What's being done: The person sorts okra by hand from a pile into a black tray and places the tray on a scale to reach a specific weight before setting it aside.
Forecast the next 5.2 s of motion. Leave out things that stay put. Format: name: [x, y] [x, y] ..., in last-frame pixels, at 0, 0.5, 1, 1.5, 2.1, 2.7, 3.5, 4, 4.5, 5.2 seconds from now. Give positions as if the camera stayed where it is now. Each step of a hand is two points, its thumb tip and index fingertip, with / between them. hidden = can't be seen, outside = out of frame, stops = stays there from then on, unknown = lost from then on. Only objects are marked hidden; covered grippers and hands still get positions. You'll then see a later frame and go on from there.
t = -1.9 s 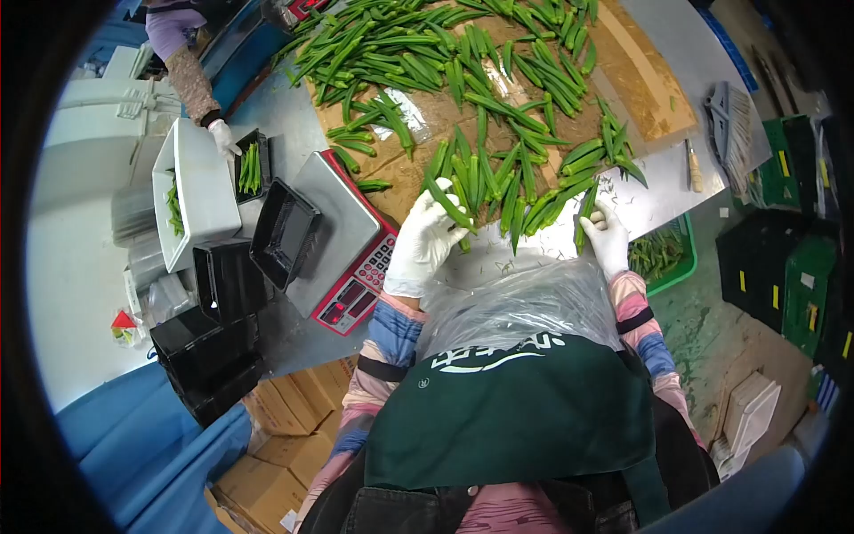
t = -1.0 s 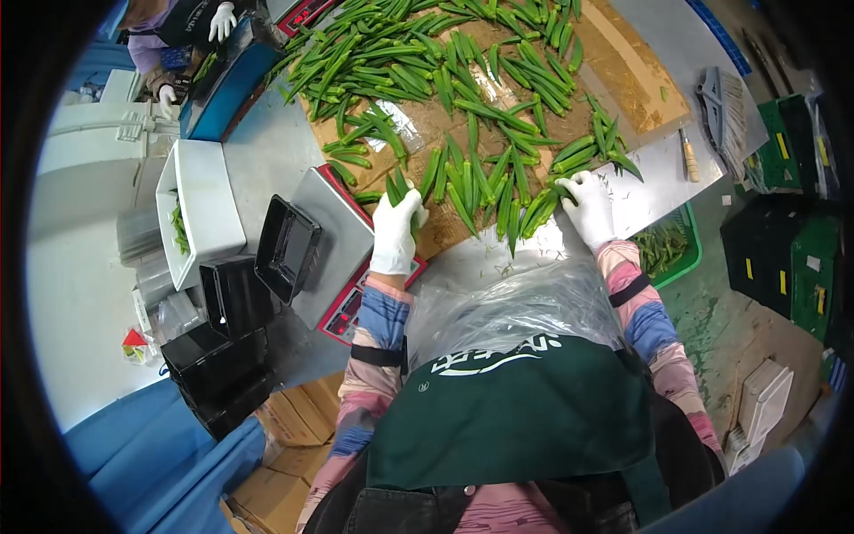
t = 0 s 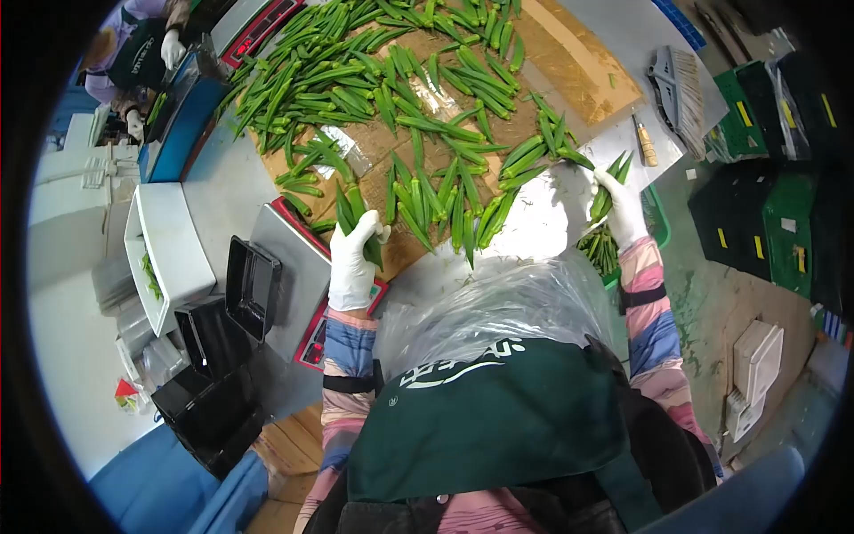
bunch of green okra: [355, 218] [376, 192] [356, 241] [407, 209] [419, 259] [452, 254] [427, 245] [219, 297] [250, 289] [250, 289]
bunch of green okra: [608, 187] [578, 184] [523, 214] [489, 225] [505, 239] [460, 263] [430, 254] [218, 297] hidden hidden
left hand: [371, 217]/[370, 208] [391, 199]/[377, 195] [349, 231]/[353, 213] [420, 223]/[403, 218] [422, 258]/[430, 234] [441, 257]/[452, 225] [381, 257]/[428, 215] [198, 320]/[209, 273] [316, 241]/[314, 227] [417, 198]/[393, 183]
right hand: [598, 173]/[593, 173] [565, 183]/[567, 185] [518, 213]/[519, 205] [497, 238]/[493, 221] [499, 222]/[481, 226] [460, 264]/[462, 228] [472, 257]/[446, 235] [585, 198]/[569, 193] [551, 211]/[537, 195] [494, 213]/[499, 191]

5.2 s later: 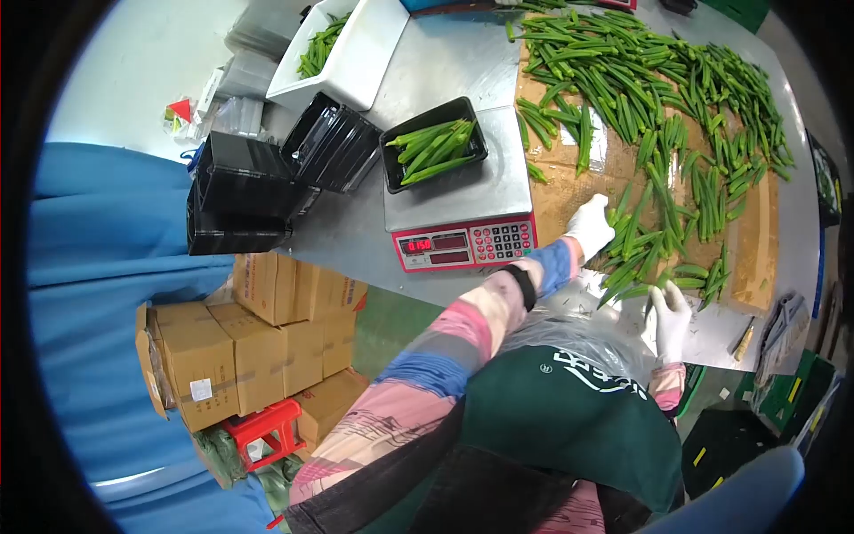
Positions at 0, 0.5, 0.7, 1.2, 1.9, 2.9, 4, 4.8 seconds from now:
wooden-handled knife: [746, 335] [746, 335] [746, 335] [746, 335] [746, 335] [727, 340] [705, 327] [716, 320]
pair of green okra pods: [617, 214] [619, 270] [616, 274] [408, 123] hidden hidden hidden hidden
green okra pod: hidden hidden hidden hidden hidden [678, 252] [712, 333] [501, 136]
left hand: [615, 228]/[609, 201] [607, 229]/[634, 240] [631, 269]/[642, 261] [420, 125]/[406, 102] [419, 157]/[414, 159] [688, 252]/[689, 249] [709, 347]/[716, 329] [493, 151]/[499, 125]
right hand: [654, 291]/[664, 281] [635, 278]/[631, 265] [617, 287]/[619, 268] [625, 292]/[624, 282] [658, 303]/[657, 297] [714, 349]/[720, 346] [704, 349]/[721, 338] [699, 337]/[711, 333]

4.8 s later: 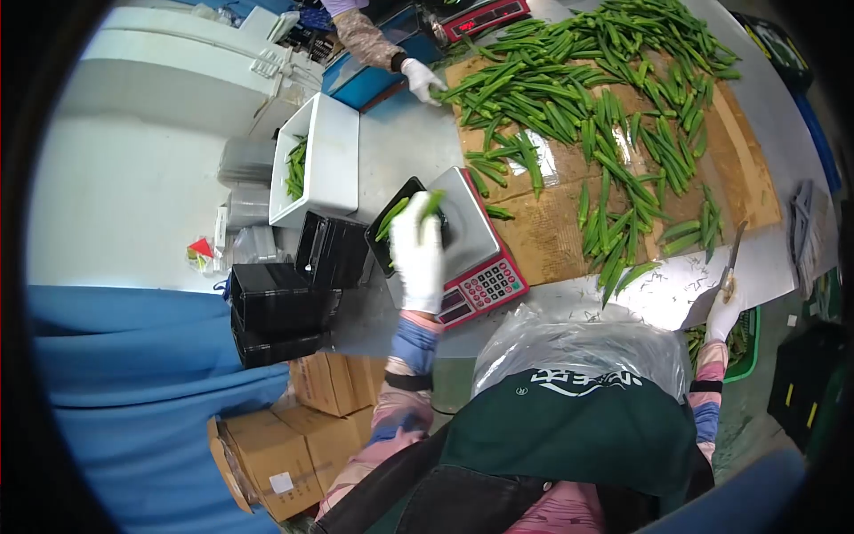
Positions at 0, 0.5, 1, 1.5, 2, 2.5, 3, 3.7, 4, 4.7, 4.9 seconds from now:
few green okra pods: hidden hidden hidden hidden hidden hidden [665, 210] [685, 217] [668, 201] [646, 228] [635, 236]
left hand: [431, 220]/[425, 198] [343, 256]/[342, 247] [369, 254]/[370, 249] [413, 220]/[409, 213] [592, 281]/[608, 266] [623, 214]/[621, 218] [677, 211]/[672, 206] [683, 216]/[687, 220] [669, 214]/[674, 202] [656, 237]/[665, 230] [642, 246]/[648, 240]
right hand: [722, 287]/[734, 276] [714, 286]/[725, 272] [677, 287]/[684, 271] [677, 290]/[682, 273] [676, 290]/[683, 273] [667, 297]/[680, 273] [667, 297]/[681, 271] [699, 233]/[715, 223] [698, 236]/[708, 225] [654, 255]/[650, 248] [636, 262]/[635, 261]

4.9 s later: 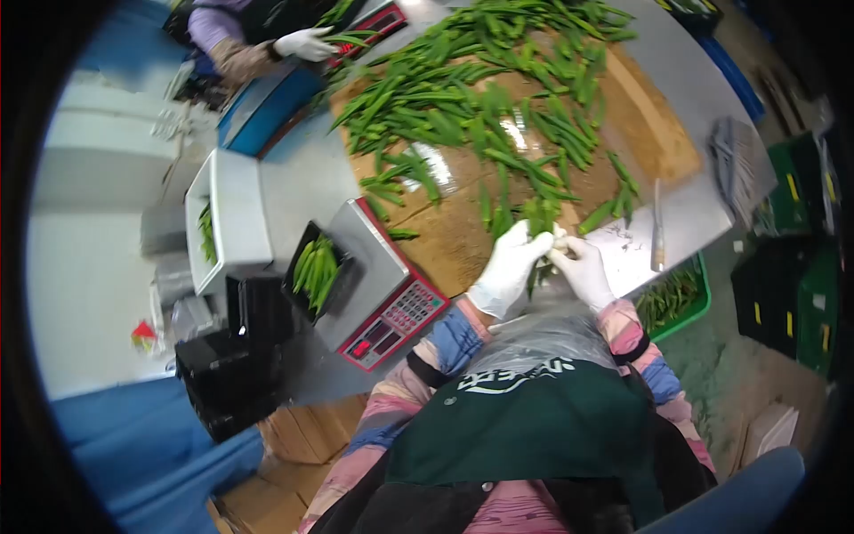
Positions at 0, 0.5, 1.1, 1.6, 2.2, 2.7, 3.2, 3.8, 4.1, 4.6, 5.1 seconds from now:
black plastic tray: [318, 271] [318, 271] [318, 271] [318, 271] [318, 271] [318, 271] [318, 271] [298, 194] [293, 178] stops
black plastic tray: [258, 307] [258, 307] [258, 307] [258, 307] [258, 307] [258, 307] [258, 307] [258, 307] [258, 307] [260, 301] [266, 285]
bunch of green okra: [315, 271] [315, 271] [315, 271] [315, 271] [315, 271] [315, 271] [315, 271] [297, 197] [290, 178] stops
few green okra pods: [540, 227] [309, 267] hidden hidden hidden hidden hidden hidden hidden hidden hidden
green okra pod: hidden hidden hidden hidden [308, 272] [378, 288] hidden hidden hidden hidden hidden
left hand: [548, 237]/[555, 229] [315, 284]/[303, 271] [282, 327]/[283, 322] [293, 315]/[289, 311] [306, 287]/[301, 290] [368, 302]/[370, 297] [291, 314]/[278, 313] [282, 230]/[280, 221] [264, 230]/[248, 227] [246, 313]/[253, 317] [256, 305]/[259, 304]
right hand: [548, 252]/[547, 251] [556, 259]/[552, 256] [570, 254]/[566, 257] [573, 250]/[570, 256] [571, 252]/[567, 257] [449, 278]/[445, 270] [530, 253]/[522, 267] [523, 254]/[519, 266] [529, 251]/[528, 261] [503, 266]/[504, 277] [539, 284]/[532, 279]

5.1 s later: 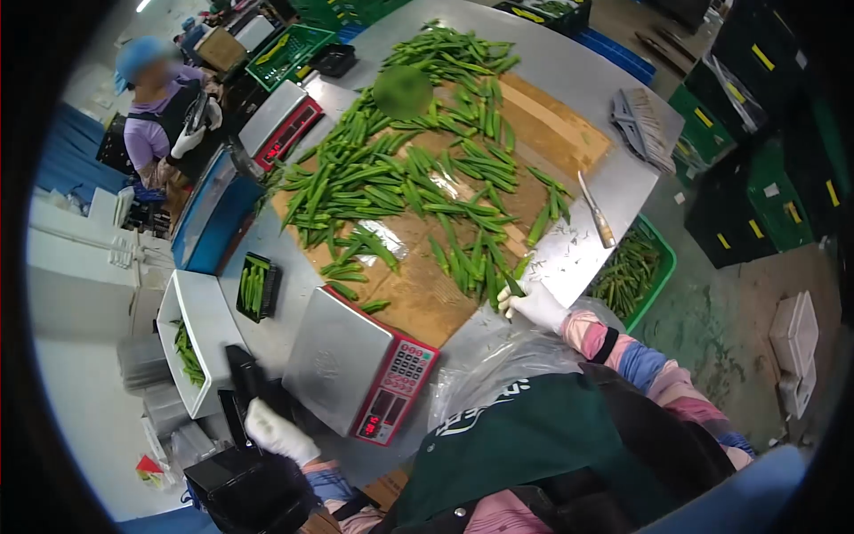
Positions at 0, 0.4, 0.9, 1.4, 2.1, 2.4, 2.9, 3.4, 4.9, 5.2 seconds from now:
black plastic tray: [260, 387] [313, 372] stops
bunch of green okra: hidden hidden [456, 251] [487, 240] [459, 275] [444, 275] [428, 279] [453, 257] [431, 281] [457, 274]
few green okra pods: hidden [571, 222] [553, 196] [555, 222] [677, 223] [563, 245] [545, 248] hidden hidden hidden
left hand: [258, 403]/[260, 403] [344, 352]/[337, 345] [470, 260]/[448, 249] [501, 243]/[488, 243] [471, 275]/[469, 278] [455, 271]/[451, 273] [421, 263]/[431, 263] [460, 263]/[449, 262] [448, 278]/[436, 274] [468, 281]/[454, 270]
right hand: [511, 300]/[503, 299] [566, 237]/[564, 240] [549, 203]/[559, 202] [550, 229]/[561, 223] [664, 223]/[668, 225] [556, 253]/[552, 244] [544, 252]/[539, 251] [480, 229]/[483, 216] [501, 298]/[493, 295] [523, 274]/[520, 262]

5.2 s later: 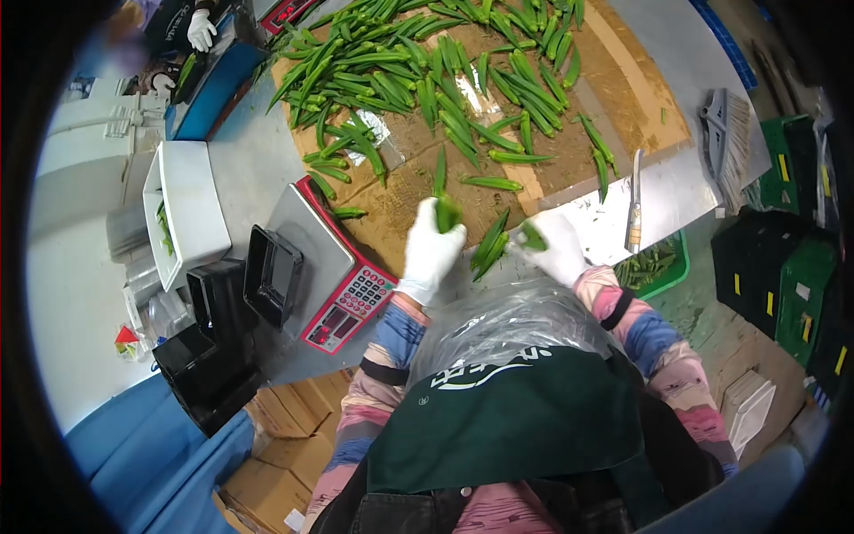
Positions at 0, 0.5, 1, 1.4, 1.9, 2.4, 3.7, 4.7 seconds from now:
bunch of green okra: [447, 214] [451, 202] [444, 162] [428, 180] [430, 199] [434, 231] [247, 296] [268, 278]
bunch of green okra: hidden [526, 129] [525, 85] [517, 100] [528, 97] [510, 220] [257, 297] [276, 281]
left hand: [457, 226]/[445, 207] [461, 212]/[441, 188] [451, 174]/[430, 156] [451, 186]/[428, 173] [447, 200]/[437, 189] [436, 225]/[452, 204] [234, 298]/[224, 268] [266, 318]/[269, 311]
right hand: [522, 246]/[524, 231] [527, 142]/[536, 126] [538, 100]/[541, 81] [528, 122]/[529, 105] [536, 123]/[543, 103] [521, 212]/[488, 209] [241, 285]/[247, 271] [390, 273]/[388, 272]

